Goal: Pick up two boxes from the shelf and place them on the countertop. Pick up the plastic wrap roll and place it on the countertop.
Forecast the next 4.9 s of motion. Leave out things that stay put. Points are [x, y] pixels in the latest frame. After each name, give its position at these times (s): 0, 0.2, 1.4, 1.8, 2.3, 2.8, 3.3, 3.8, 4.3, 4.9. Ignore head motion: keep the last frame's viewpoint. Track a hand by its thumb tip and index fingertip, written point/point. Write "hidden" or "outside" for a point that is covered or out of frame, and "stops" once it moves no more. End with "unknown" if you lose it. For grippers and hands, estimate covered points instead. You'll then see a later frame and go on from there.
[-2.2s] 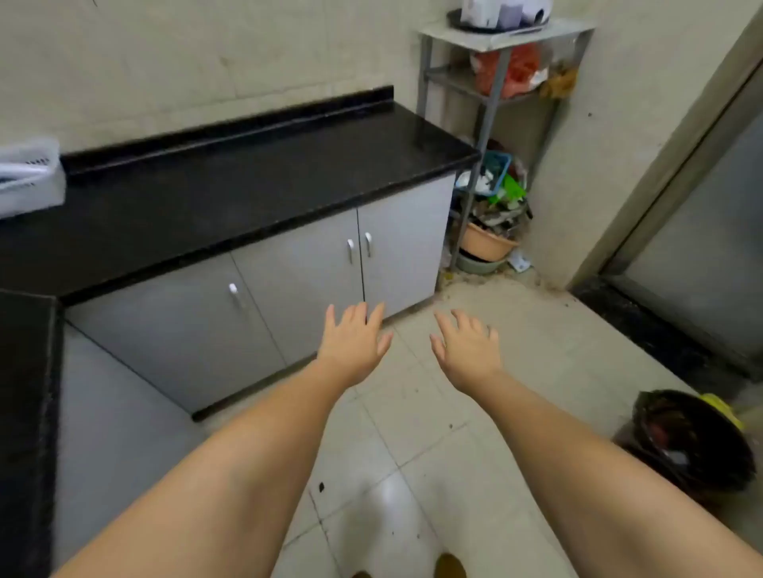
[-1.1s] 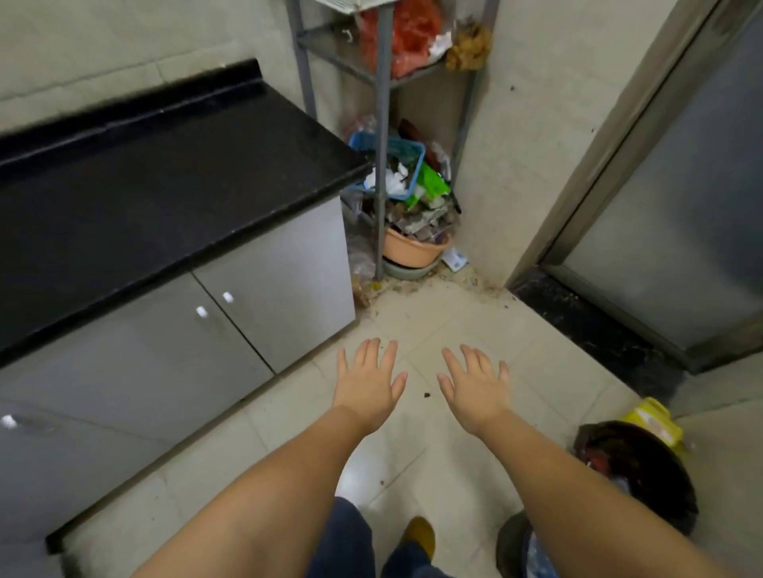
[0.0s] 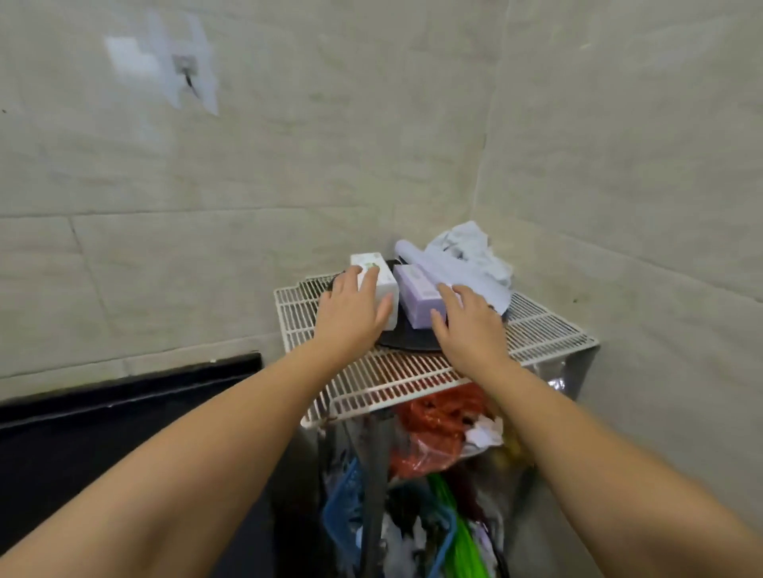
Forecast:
white box-shaped tissue pack: [376, 284] [374, 289] outside outside outside stops
purple cardboard box: [418, 294] [413, 288] [70, 428] [81, 530] [97, 547] [97, 547] [97, 547] [97, 547] [97, 547] [84, 533]
thick plastic wrap roll: [453, 273] [453, 273] [453, 273] [453, 273] [453, 273] [453, 273] [447, 284] [436, 274] [284, 263] [161, 466]
left hand: [387, 293]/[371, 265] [399, 277]/[372, 263] outside outside [31, 459]/[35, 439] [343, 275]/[345, 288] [410, 315]/[403, 306] [411, 314]/[404, 306] [212, 317]/[213, 330] [139, 516]/[86, 499]
right hand: [434, 313]/[442, 285] [413, 292]/[422, 269] [69, 429]/[76, 398] outside/[80, 520] [126, 424]/[147, 439] [408, 262]/[404, 268] [453, 262]/[471, 267] [441, 294]/[450, 261] [282, 280]/[280, 259] [160, 493]/[184, 449]

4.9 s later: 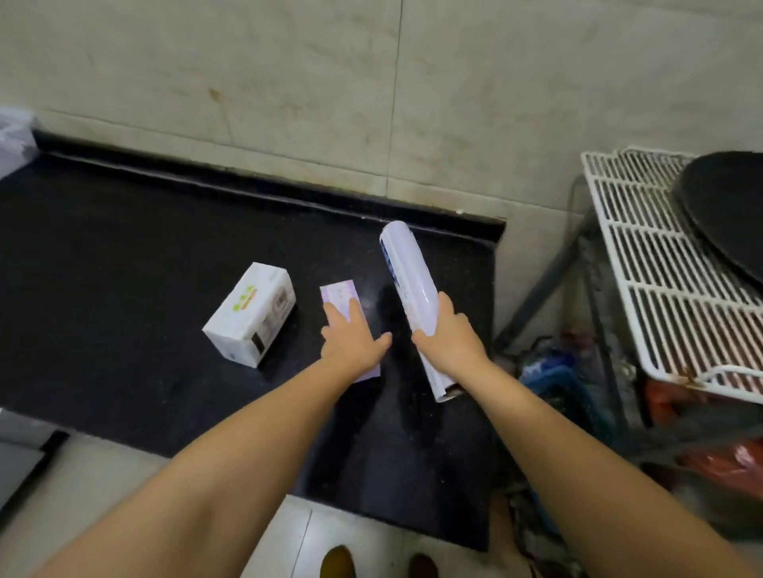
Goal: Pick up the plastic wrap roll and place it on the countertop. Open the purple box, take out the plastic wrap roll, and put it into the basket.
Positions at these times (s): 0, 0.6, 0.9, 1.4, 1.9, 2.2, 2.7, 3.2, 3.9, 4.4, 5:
purple cardboard box: [347, 322] [220, 263] outside outside outside outside outside outside outside outside outside
thick plastic wrap roll: [417, 304] [312, 238] [85, 243] outside outside outside outside outside stops
left hand: [387, 333]/[352, 297] [243, 298]/[202, 244] outside outside outside outside outside outside outside outside outside
right hand: [415, 329]/[436, 298] [312, 271]/[327, 229] [97, 278]/[108, 228] outside outside outside outside outside outside outside outside

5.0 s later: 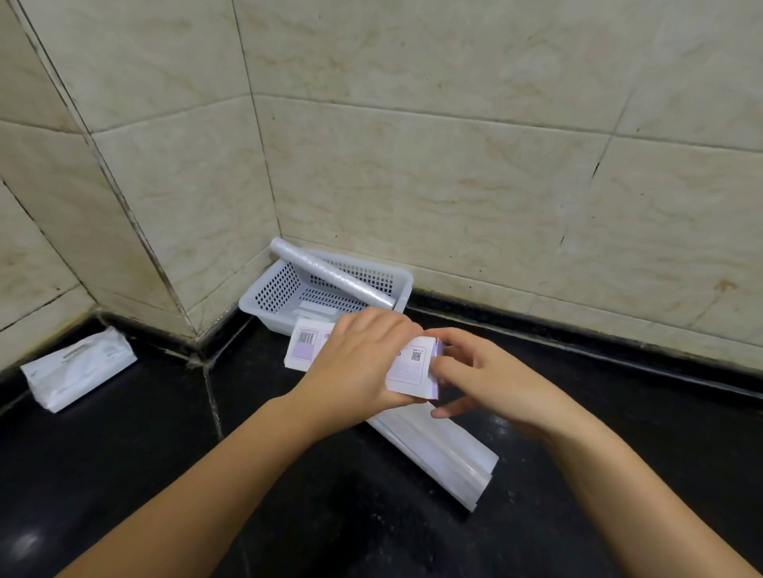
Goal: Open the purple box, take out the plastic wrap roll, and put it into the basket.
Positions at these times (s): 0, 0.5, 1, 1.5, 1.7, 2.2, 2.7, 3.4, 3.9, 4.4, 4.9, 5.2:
purple cardboard box: [364, 356] [383, 349] [391, 352] [396, 342] [401, 335] [364, 340] [358, 352] [335, 386] [294, 407] [307, 473] stops
clear pack of small plastic rolls: hidden hidden hidden [421, 330] [420, 334] [428, 338] [426, 357] [424, 379] [406, 375] [383, 301] [326, 295] [323, 306]
left hand: [438, 391]/[423, 342] [423, 383]/[412, 320] [432, 390]/[430, 323] [425, 376]/[418, 314] [418, 365]/[410, 303] [409, 367]/[404, 315] [411, 382]/[409, 330] [396, 405]/[379, 356] [357, 410]/[334, 375] [345, 400]/[335, 368] [323, 329]/[315, 340] [324, 328]/[316, 337]
right hand: [427, 364]/[406, 342] [456, 343]/[439, 315] [436, 332]/[418, 323] [447, 350]/[441, 346] [469, 367]/[445, 373] [411, 349]/[422, 323] [405, 363]/[397, 363] [447, 374]/[430, 361] [444, 359]/[434, 362] [411, 309]/[405, 301] [351, 294]/[350, 290] [348, 323]/[355, 320]

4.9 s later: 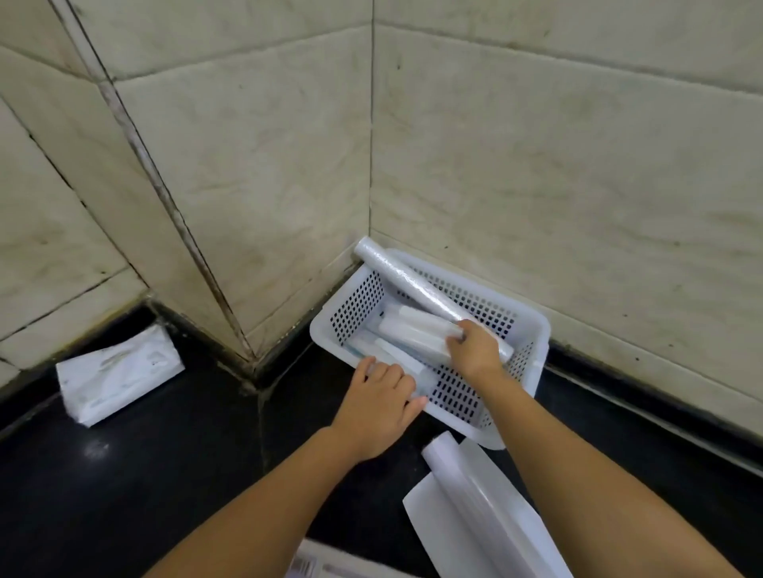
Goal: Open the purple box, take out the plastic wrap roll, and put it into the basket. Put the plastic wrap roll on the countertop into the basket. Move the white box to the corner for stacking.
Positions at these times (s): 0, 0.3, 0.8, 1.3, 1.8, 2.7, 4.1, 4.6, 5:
thick plastic wrap roll: [486, 515] [486, 515] [486, 515] [488, 505] [564, 392] [417, 267] [403, 293] stops
white paper wrapper sheet: [451, 530] [451, 530] [451, 530] [485, 556] outside stops
left hand: [421, 396]/[403, 399] [422, 395]/[404, 392] [441, 488]/[438, 477] [425, 511]/[424, 514] [561, 518]/[536, 519] [416, 342]/[448, 324] [636, 423]/[624, 419] outside outside
right hand: [456, 335]/[453, 325] [443, 369]/[451, 362] [560, 491]/[557, 498] outside/[564, 568] [638, 549]/[664, 503] [441, 312]/[453, 286] [688, 448]/[684, 424] outside unknown

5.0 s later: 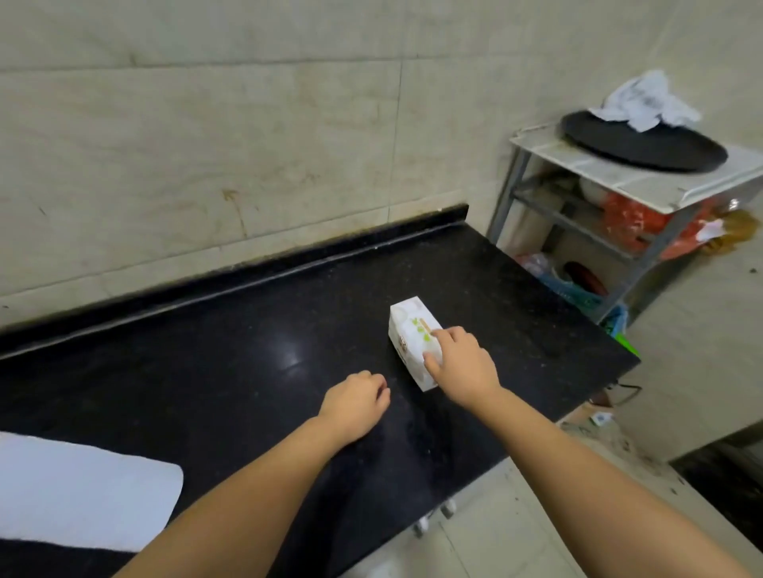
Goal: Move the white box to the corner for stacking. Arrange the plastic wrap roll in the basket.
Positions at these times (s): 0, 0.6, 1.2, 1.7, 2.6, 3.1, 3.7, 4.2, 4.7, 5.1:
white box-shaped tissue pack: [415, 340] [413, 333] [217, 397] outside outside outside outside outside outside outside
left hand: [388, 384]/[384, 385] [378, 428]/[376, 406] [181, 501]/[173, 473] unknown
right hand: [426, 350]/[435, 331] [409, 353]/[424, 312] [216, 403]/[220, 344] outside outside outside outside unknown

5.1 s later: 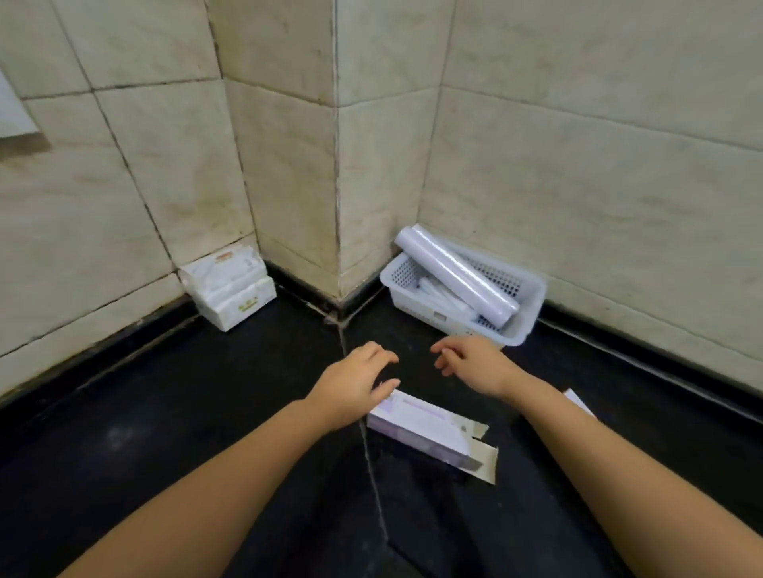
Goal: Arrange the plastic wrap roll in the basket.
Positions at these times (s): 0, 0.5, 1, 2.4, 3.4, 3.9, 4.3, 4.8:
thick plastic wrap roll: [454, 278] [454, 278] [454, 278] [454, 278] [447, 272] [468, 234] [458, 251] [481, 248]
clear pack of small plastic rolls: [446, 298] [446, 298] [446, 298] [463, 283] [460, 264] stops
left hand: [398, 375]/[398, 352] [519, 389]/[519, 371] [435, 285]/[437, 285] [424, 312]/[432, 304] [433, 288]/[434, 294] [456, 274]/[473, 267] [441, 286]/[457, 276] [491, 293]/[494, 288]
right hand: [443, 350]/[428, 352] [570, 393]/[548, 391] [468, 309]/[459, 302] [467, 291]/[474, 295] [461, 287]/[464, 267] [479, 262]/[485, 244] [474, 275]/[475, 255] [541, 289]/[534, 273]

